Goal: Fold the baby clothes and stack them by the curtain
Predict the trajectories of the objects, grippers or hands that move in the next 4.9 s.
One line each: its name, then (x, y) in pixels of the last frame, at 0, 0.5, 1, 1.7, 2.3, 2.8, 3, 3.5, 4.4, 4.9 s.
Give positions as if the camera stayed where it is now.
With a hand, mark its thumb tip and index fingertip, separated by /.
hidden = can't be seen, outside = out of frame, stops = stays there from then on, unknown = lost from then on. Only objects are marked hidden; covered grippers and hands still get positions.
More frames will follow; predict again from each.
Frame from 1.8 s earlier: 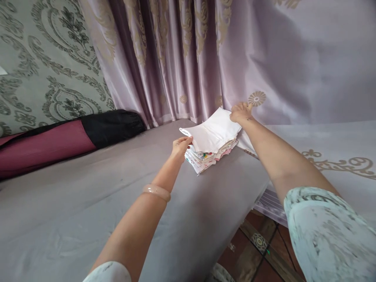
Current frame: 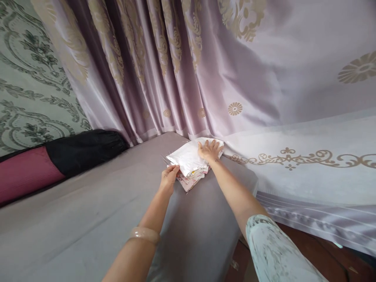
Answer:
folded white baby garment: (193, 156) (193, 156) (193, 158) (150, 174) stops
left hand: (183, 164)/(181, 168) (183, 164)/(181, 170) (184, 164)/(181, 171) (178, 172)/(176, 173) (128, 193)/(129, 192) outside outside unknown
right hand: (200, 142)/(208, 141) (202, 143)/(211, 144) (193, 143)/(196, 142) (182, 152)/(184, 148) (176, 163)/(176, 155) (146, 192)/(143, 187) (121, 215)/(121, 215) (111, 222)/(111, 218) (111, 221)/(110, 219) (22, 264)/(26, 246)

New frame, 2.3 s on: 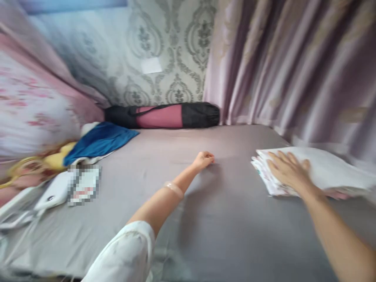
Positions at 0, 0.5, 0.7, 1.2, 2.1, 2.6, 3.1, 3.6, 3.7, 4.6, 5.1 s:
blue Pepsi T-shirt: (101, 140) (101, 140) (101, 140) (101, 140) (113, 139) (147, 154) (182, 158) (184, 170) (178, 170) (183, 168) (185, 167)
left hand: (213, 159)/(214, 158) (145, 151)/(147, 151) (122, 152)/(125, 152) unknown
right hand: (267, 161)/(267, 154) (229, 167)/(224, 162) (204, 170)/(202, 170) (198, 169)/(197, 167) (198, 169)/(196, 167) (169, 158)/(170, 152) (192, 140)/(191, 142) (202, 160)/(207, 166) (200, 162)/(203, 165) (189, 154)/(190, 154) (195, 154)/(194, 155)

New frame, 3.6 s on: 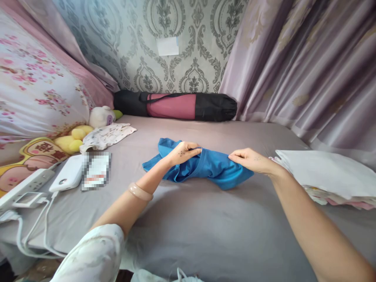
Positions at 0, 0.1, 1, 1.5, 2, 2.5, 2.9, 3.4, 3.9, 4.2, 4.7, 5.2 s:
blue Pepsi T-shirt: (201, 165) (195, 165) (199, 163) (202, 163) (205, 125) (199, 144) (198, 126) (206, 118) (203, 121) (204, 117) (194, 133) (194, 178)
left hand: (203, 151)/(203, 155) (205, 151)/(206, 155) (173, 170)/(174, 167) (169, 152)/(169, 154) (145, 58)/(144, 63) (166, 80)/(163, 81) (159, 65)/(153, 58) (167, 71)/(160, 67) (167, 77)/(165, 78) (157, 62)/(156, 62) unknown
right hand: (227, 158)/(229, 164) (225, 159)/(225, 163) (212, 149)/(211, 150) (219, 150)/(216, 151) (280, 75)/(266, 80) (242, 90)/(241, 93) (247, 63)/(250, 63) (247, 66)/(248, 70) (247, 70)/(245, 74) (263, 63)/(259, 65) unknown

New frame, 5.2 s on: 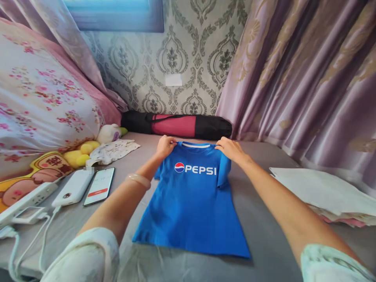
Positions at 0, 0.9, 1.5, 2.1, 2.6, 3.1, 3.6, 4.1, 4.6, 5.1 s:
blue Pepsi T-shirt: (194, 194) (192, 184) (193, 181) stops
left hand: (176, 144)/(176, 144) (178, 148)/(178, 149) (182, 145)/(181, 145) (169, 145)/(166, 151) (169, 147)/(167, 147) (163, 148)/(159, 149) (161, 150)/(159, 150) (183, 152)/(182, 150) (192, 162)/(190, 156) (230, 222)/(226, 208)
right hand: (216, 146)/(216, 147) (207, 151)/(206, 151) (204, 148)/(205, 149) (218, 156)/(221, 161) (226, 154)/(227, 155) (228, 155)/(227, 157) (229, 157)/(231, 158) (204, 154)/(204, 150) (207, 156)/(205, 153) (226, 171)/(217, 168)

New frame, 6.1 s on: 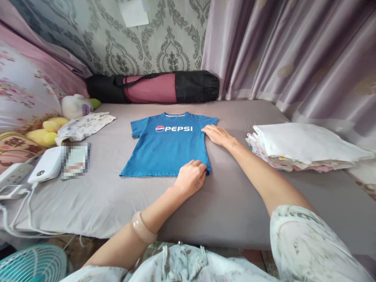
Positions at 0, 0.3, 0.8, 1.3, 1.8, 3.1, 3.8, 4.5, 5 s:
left hand: (205, 172)/(205, 172) (205, 169)/(206, 171) (213, 175)/(212, 179) (212, 181)/(215, 177) (194, 170)/(195, 163) (130, 165)/(129, 168) (127, 168)/(125, 171) (160, 158)/(161, 147) unknown
right hand: (208, 133)/(201, 132) (210, 131)/(203, 133) (209, 131)/(205, 133) (207, 132)/(201, 130) (190, 136)/(193, 128) (172, 135)/(175, 127) (134, 154)/(142, 142) (171, 154)/(170, 144) (179, 158)/(176, 147)

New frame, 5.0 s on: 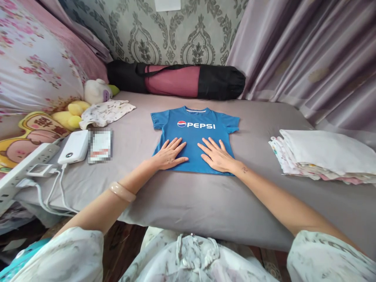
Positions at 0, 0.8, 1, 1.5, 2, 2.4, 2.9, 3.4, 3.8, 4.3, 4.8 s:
right hand: (203, 155)/(199, 144) (213, 135)/(214, 130) (210, 127)/(215, 122) (211, 119)/(214, 114) (201, 114)/(207, 110) (204, 112)/(209, 109) (214, 118)/(217, 114) (219, 124)/(222, 118) (236, 128)/(232, 130) (230, 158)/(239, 169) (232, 166)/(237, 173)

